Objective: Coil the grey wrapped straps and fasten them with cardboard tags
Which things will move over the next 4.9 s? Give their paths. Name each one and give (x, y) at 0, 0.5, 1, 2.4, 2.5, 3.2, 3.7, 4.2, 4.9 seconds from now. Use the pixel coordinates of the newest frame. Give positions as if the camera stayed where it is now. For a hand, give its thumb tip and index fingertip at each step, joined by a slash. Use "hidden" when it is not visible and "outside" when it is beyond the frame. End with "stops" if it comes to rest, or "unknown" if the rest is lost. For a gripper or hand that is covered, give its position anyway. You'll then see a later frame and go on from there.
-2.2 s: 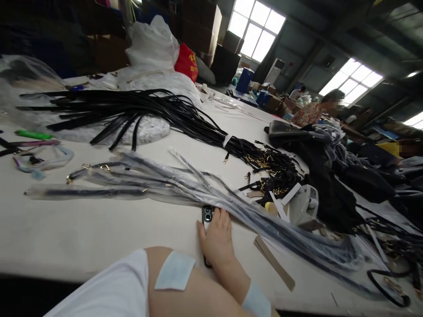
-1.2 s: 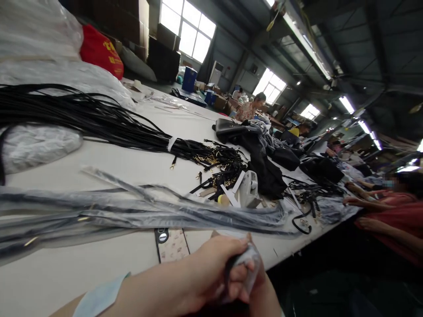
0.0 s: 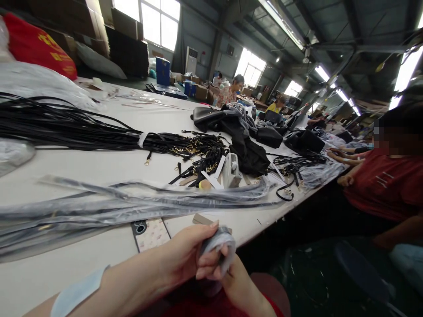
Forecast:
grey plastic-wrapped strap: (223, 247) (232, 250) (216, 232) (221, 251) (219, 249) (214, 277) (219, 244) outside outside
left hand: (220, 222)/(228, 256) (230, 263)/(219, 267) (209, 206)/(216, 242) (223, 232)/(216, 260) (219, 229)/(215, 257) (229, 263)/(237, 247) (221, 218)/(224, 225) (239, 285)/(241, 284) outside

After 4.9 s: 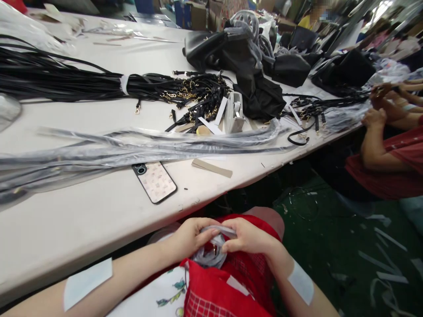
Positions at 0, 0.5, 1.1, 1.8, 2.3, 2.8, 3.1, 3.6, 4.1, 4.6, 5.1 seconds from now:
grey plastic-wrapped strap: (211, 247) (209, 244) (220, 243) (216, 246) (209, 238) (201, 226) (205, 229) (197, 242) (201, 240) (201, 246) (208, 249)
cardboard tag strip: hidden hidden hidden hidden hidden (202, 164) (201, 163) (213, 155) (215, 192) (218, 237) (216, 230)
left hand: (220, 231)/(223, 232) (213, 223)/(215, 221) (225, 237)/(225, 232) (219, 254)/(223, 236) (219, 227)/(222, 222) (210, 225)/(212, 227) (206, 219)/(212, 228) (205, 219)/(204, 230) (210, 218)/(209, 226) (214, 221)/(211, 231) (218, 231)/(210, 240)
right hand: (219, 253)/(218, 244) (228, 247)/(228, 253) (226, 241)/(218, 243) (222, 248)/(226, 250) (218, 236)/(217, 237) (212, 171)/(210, 166) (210, 169)/(209, 168) (222, 162)/(219, 163) (219, 246)/(221, 253) (216, 238)/(219, 237) (218, 219)/(219, 229)

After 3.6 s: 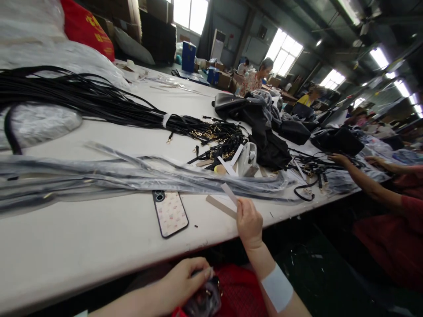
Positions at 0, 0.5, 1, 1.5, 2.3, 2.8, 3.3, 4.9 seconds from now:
grey plastic-wrapped strap: (205, 298) (207, 296) (206, 306) (214, 312) (219, 303) (217, 308) (221, 254) hidden
cardboard tag strip: (230, 195) (228, 235) (224, 296) (224, 285) (226, 281) (221, 288) (227, 250) hidden
left hand: (219, 268)/(211, 282) (221, 267)/(215, 278) (225, 273)/(216, 285) (229, 287)/(217, 299) (225, 283)/(218, 277) (223, 304)/(218, 288) (233, 259)/(235, 248) unknown
right hand: (238, 204)/(234, 203) (227, 309)/outside (222, 297)/(226, 296) (227, 271)/(226, 285) (228, 279)/(222, 287) (222, 284)/(221, 287) (233, 274)/(228, 244) (250, 170)/(250, 177)

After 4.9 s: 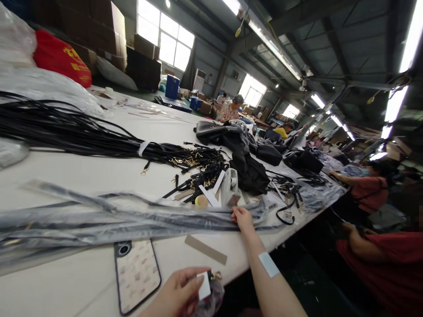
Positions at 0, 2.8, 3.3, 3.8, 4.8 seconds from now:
right hand: (233, 203)/(234, 210) (259, 222)/(255, 227) (226, 223)/(226, 224) (220, 218)/(217, 221) (276, 198)/(271, 199)

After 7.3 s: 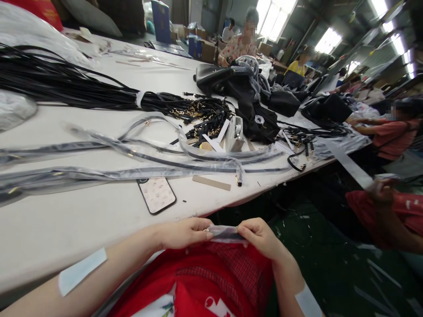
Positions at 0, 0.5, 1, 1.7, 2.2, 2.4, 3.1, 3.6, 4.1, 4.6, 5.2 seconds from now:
grey plastic-wrapped strap: (223, 233) (228, 224) (231, 204) (221, 203) (229, 214) (224, 222) (227, 216) (206, 179) (193, 167) (225, 211) (219, 234)
left hand: (218, 237)/(215, 242) (221, 221)/(219, 237) (227, 191)/(227, 199) (220, 188)/(238, 205) (229, 213)/(223, 239) (228, 204)/(232, 241) (229, 208)/(226, 236) (196, 156)/(224, 172) (174, 143)/(208, 148) (229, 231)/(224, 221) (230, 235)/(211, 258)
right hand: (238, 228)/(247, 247) (235, 224)/(234, 227) (238, 221)/(234, 228) (206, 227)/(200, 230) (241, 210)/(239, 204) (220, 225)/(216, 211) (239, 208)/(236, 196) (200, 239)/(198, 237) (219, 216)/(207, 228) (240, 251)/(233, 256) (235, 225)/(232, 228)

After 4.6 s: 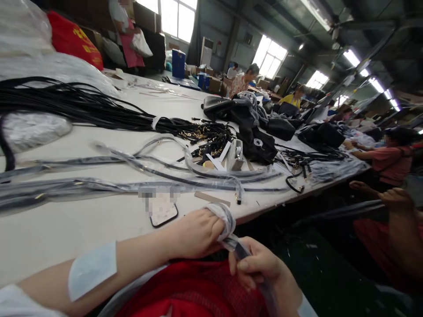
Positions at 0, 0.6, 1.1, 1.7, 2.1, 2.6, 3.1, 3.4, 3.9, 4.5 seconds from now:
grey plastic-wrapped strap: (224, 225) (217, 250) (215, 232) (218, 261) (219, 232) (206, 290) (203, 291) (201, 289) (203, 288) (206, 270)
left hand: (227, 246)/(223, 236) (228, 250)/(208, 275) (215, 214)/(223, 246) (227, 247)/(232, 234) (212, 212)/(215, 222) (212, 265)/(220, 264) (209, 263)/(213, 269) (208, 262)/(211, 270) (211, 264)/(217, 275) (209, 257)/(216, 273)
right hand: (237, 266)/(230, 273) (233, 242)/(230, 246) (228, 236)/(208, 241) (225, 249)/(226, 253) (221, 237)/(220, 229) (208, 292)/(207, 277) (210, 288)/(204, 281) (208, 289)/(200, 287) (215, 273)/(215, 264) (212, 201)/(210, 199)

